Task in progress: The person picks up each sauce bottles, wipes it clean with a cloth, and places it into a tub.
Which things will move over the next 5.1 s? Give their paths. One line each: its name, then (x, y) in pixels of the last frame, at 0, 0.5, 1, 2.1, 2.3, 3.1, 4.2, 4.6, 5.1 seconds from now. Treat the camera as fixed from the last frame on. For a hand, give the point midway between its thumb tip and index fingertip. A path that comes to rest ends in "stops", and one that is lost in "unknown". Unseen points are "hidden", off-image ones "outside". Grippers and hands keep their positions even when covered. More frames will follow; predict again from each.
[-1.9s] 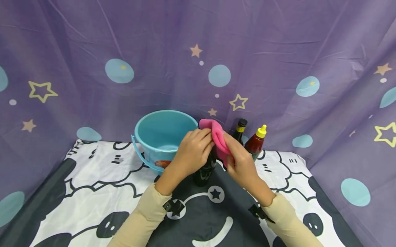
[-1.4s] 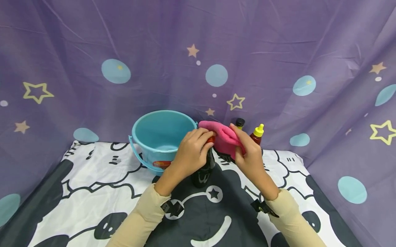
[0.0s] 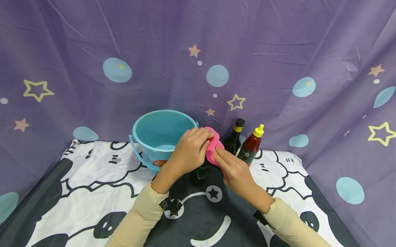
pink cloth: (213, 146) (214, 152) (215, 156) (218, 163) (218, 164) (220, 169) (218, 172) (231, 142) (214, 142)
right hand: (213, 159) (214, 162) (217, 164) (219, 169) (219, 169) (219, 180) (219, 174) (235, 138) (212, 149)

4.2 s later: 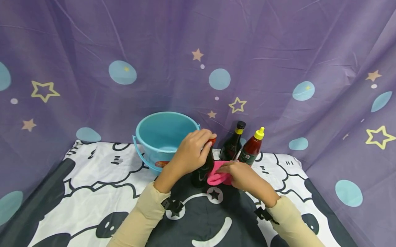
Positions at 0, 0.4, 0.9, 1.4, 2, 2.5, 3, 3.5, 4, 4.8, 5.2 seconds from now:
pink cloth: (220, 174) (232, 143) (216, 143) (216, 144) (216, 154) (216, 158) (218, 161) (219, 166) (219, 170) (221, 175) (220, 175)
right hand: (220, 175) (237, 139) (214, 150) (215, 155) (214, 162) (216, 165) (217, 167) (218, 171) (218, 176) (212, 187) (210, 191)

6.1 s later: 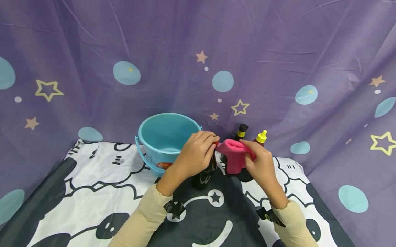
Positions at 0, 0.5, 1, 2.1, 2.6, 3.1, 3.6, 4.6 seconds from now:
pink cloth: (235, 154) (219, 144) (218, 142) (219, 155) (219, 156) (219, 161) (220, 163) (220, 170)
right hand: (239, 147) (214, 153) (217, 156) (213, 166) (214, 168) (215, 172) (216, 175) (214, 183)

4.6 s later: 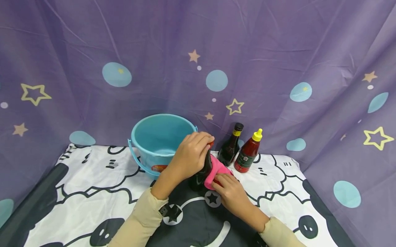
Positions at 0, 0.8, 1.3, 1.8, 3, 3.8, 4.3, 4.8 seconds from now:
pink cloth: (217, 171) (217, 176) (216, 178) (217, 178) (213, 152) (216, 150) stops
right hand: (210, 184) (209, 188) (208, 193) (211, 191) (205, 161) (210, 163) (208, 166) (208, 166)

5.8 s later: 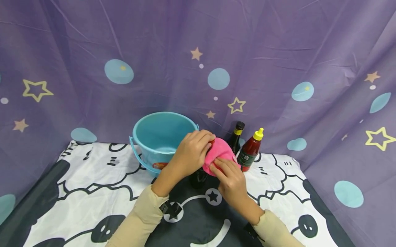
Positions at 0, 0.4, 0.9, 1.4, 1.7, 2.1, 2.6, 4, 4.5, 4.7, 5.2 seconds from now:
pink cloth: (219, 154) (219, 158) (220, 162) (220, 165) (219, 167) (219, 169) (219, 175) (219, 163) (223, 160) (224, 160) (226, 161)
right hand: (210, 168) (212, 170) (212, 174) (212, 177) (213, 179) (212, 181) (210, 186) (216, 158) (223, 154) stops

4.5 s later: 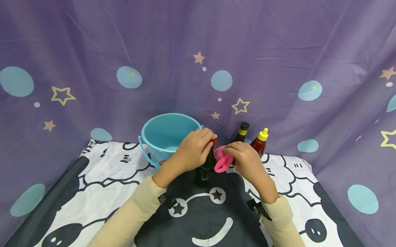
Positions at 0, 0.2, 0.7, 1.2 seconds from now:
dark sauce bottle with red cap: (205, 167) (206, 166) (206, 165) (208, 152)
left hand: (210, 141) (211, 141) (209, 144) (211, 131)

